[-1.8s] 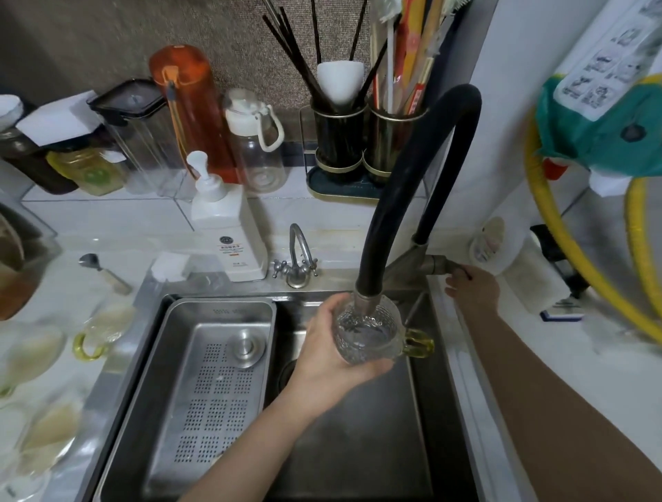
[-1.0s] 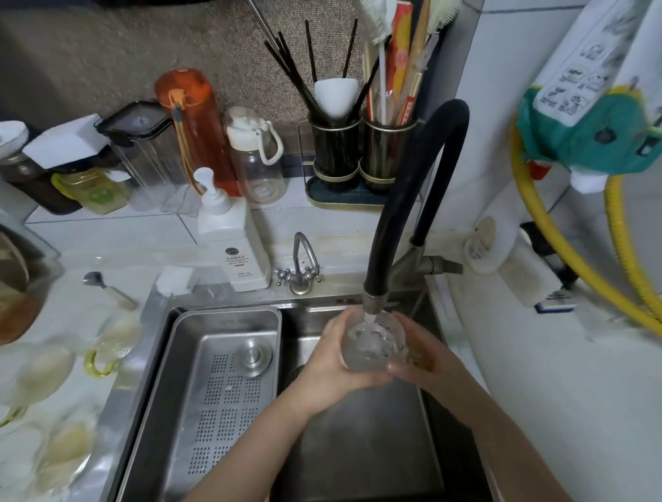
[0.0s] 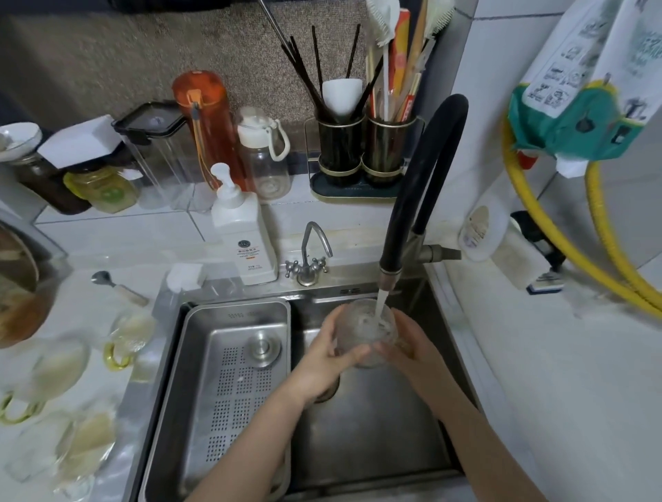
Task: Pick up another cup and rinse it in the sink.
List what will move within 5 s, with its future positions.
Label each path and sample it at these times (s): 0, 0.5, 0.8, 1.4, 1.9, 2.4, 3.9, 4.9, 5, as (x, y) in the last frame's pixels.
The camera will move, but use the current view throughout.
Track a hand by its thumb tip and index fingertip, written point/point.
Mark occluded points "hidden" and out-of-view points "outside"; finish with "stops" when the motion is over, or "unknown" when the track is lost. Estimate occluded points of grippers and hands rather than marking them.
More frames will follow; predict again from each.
textured glass cup with yellow handle: (366, 331) (373, 320) (362, 318) (366, 385) (364, 355) (364, 312) (349, 326) (370, 339) (365, 335)
left hand: (366, 354)/(351, 308) (374, 331)/(356, 293) (365, 316)/(345, 288) (370, 335)/(353, 358) (373, 327)/(355, 331) (365, 330)/(350, 292) (330, 306)/(344, 285) (368, 321)/(361, 298) (355, 312)/(358, 305)
right hand: (371, 343)/(375, 314) (376, 326)/(376, 304) (369, 315)/(366, 301) (374, 352)/(387, 379) (376, 335)/(377, 342) (372, 331)/(379, 298) (354, 291)/(343, 299) (369, 310)/(367, 297) (358, 326)/(374, 294)

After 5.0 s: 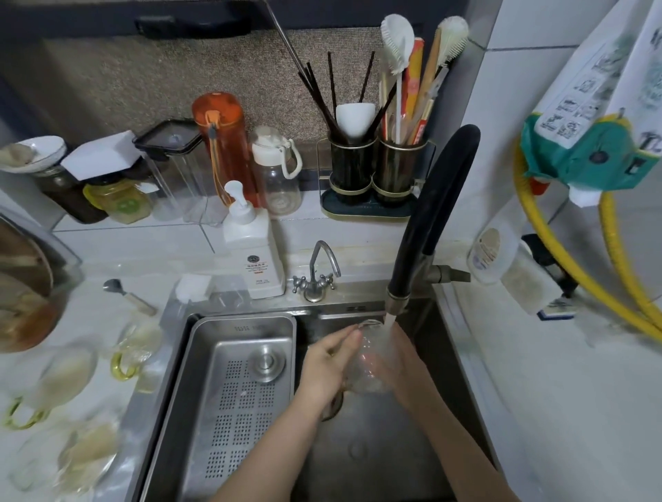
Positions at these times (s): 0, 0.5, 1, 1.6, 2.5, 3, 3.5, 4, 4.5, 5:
textured glass cup with yellow handle: (370, 358) (381, 349) (389, 351) (376, 357) (371, 353) (369, 347) (378, 343) (408, 333) (414, 327) (400, 339)
left hand: (361, 333)/(364, 326) (356, 322)/(373, 338) (383, 324)/(379, 325) (345, 326)/(355, 357) (354, 326)/(348, 318) (342, 337)/(347, 346) (346, 330)/(345, 327) (381, 340)/(378, 338) (383, 340)/(381, 338) (369, 355)/(368, 354)
right hand: (363, 349)/(380, 316) (376, 348)/(380, 322) (388, 349)/(388, 329) (375, 329)/(374, 329) (384, 331)/(370, 341) (386, 328)/(377, 324) (383, 345)/(390, 314) (435, 324)/(433, 302) (449, 299)/(450, 273) (421, 350)/(421, 314)

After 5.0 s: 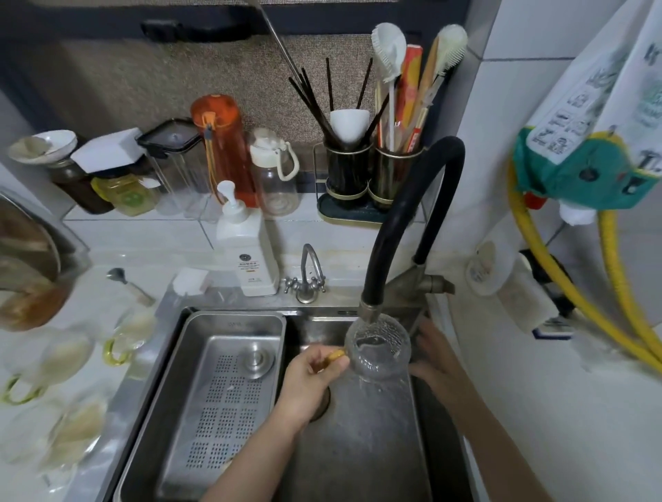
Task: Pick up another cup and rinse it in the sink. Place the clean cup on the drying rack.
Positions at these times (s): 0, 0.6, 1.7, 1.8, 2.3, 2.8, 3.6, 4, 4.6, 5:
textured glass cup with yellow handle: (378, 348) (365, 385) (334, 427) (332, 437) (323, 462) outside outside outside outside outside
left hand: (346, 362)/(344, 361) (351, 389)/(343, 356) (295, 441)/(304, 376) (292, 457)/(301, 387) outside/(278, 450) outside outside outside outside outside
right hand: (401, 360)/(404, 324) (371, 410)/(377, 372) (311, 479)/(362, 425) (309, 495)/(363, 436) outside/(359, 458) outside outside outside outside outside

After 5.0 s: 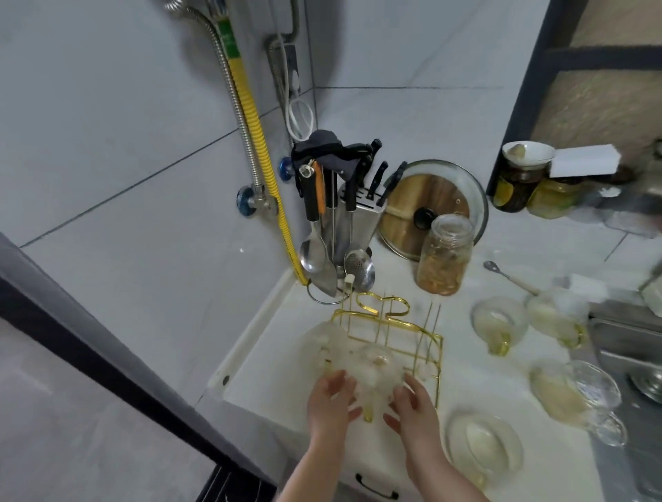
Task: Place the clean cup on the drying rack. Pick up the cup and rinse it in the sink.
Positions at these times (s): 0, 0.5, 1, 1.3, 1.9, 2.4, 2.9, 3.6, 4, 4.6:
textured glass cup with yellow handle: (484, 447) (484, 447) (484, 447) (484, 446) (567, 450) outside outside outside outside outside
left hand: (351, 381)/(346, 374) (350, 392)/(346, 375) (430, 430)/(431, 415) (461, 454)/(462, 415) (555, 456)/(543, 420) outside outside outside outside outside
right hand: (399, 386)/(400, 371) (394, 407)/(398, 382) (501, 438)/(502, 412) (512, 484)/(514, 446) (601, 495)/(607, 448) outside outside outside outside outside

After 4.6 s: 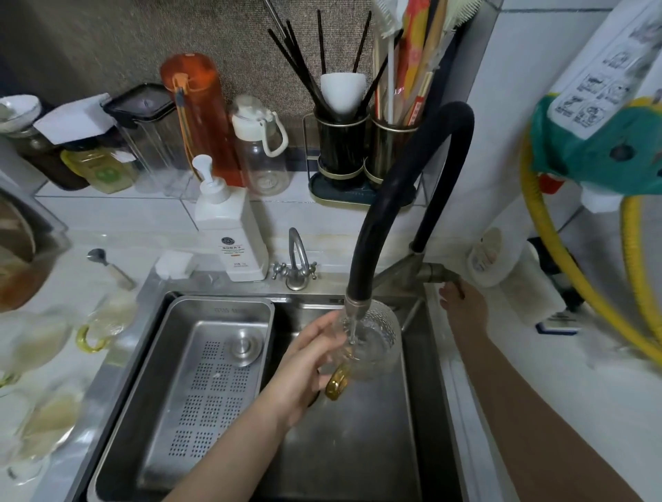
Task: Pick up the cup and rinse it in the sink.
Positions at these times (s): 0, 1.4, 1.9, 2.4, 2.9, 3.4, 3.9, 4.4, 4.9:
textured glass cup with yellow handle: (367, 338) (352, 373) (330, 357) (351, 340) (340, 355) (337, 370) (339, 369) (372, 363) (350, 355)
left hand: (349, 339)/(350, 311) (324, 372)/(329, 359) (300, 352)/(307, 334) (321, 332)/(328, 318) (309, 338)/(306, 328) (302, 338)/(303, 338) (314, 347)/(308, 322) (360, 315)/(352, 328) (337, 327)/(333, 329)
right hand: (449, 288)/(440, 290) (315, 390)/(354, 347) (319, 372)/(340, 331) (348, 352)/(362, 319) (339, 367)/(352, 328) (350, 354)/(347, 342) (351, 360)/(354, 354) (359, 380)/(394, 359) (332, 376)/(363, 339)

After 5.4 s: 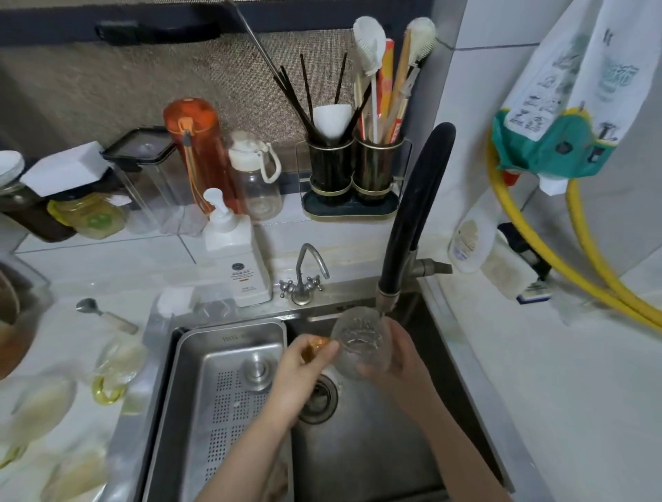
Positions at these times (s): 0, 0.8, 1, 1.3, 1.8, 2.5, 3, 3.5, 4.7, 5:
textured glass cup with yellow handle: (361, 343) (356, 342) (380, 339) (362, 337) (377, 343) (356, 348) (369, 343) (361, 345) (381, 336) (366, 348)
left hand: (339, 343)/(332, 348) (331, 343)/(328, 343) (352, 347)/(351, 350) (334, 338)/(333, 341) (348, 347)/(348, 345) (325, 335)/(325, 350) (370, 336)/(351, 320) (362, 348)/(366, 352) (364, 344)/(375, 336) (355, 324)/(371, 332)
right hand: (354, 369)/(367, 323) (355, 363)/(368, 327) (379, 360)/(390, 326) (360, 353)/(371, 324) (378, 363)/(387, 331) (347, 339)/(359, 325) (384, 327)/(380, 319) (371, 317)/(363, 319) (367, 342)/(372, 315) (366, 351)/(359, 332)

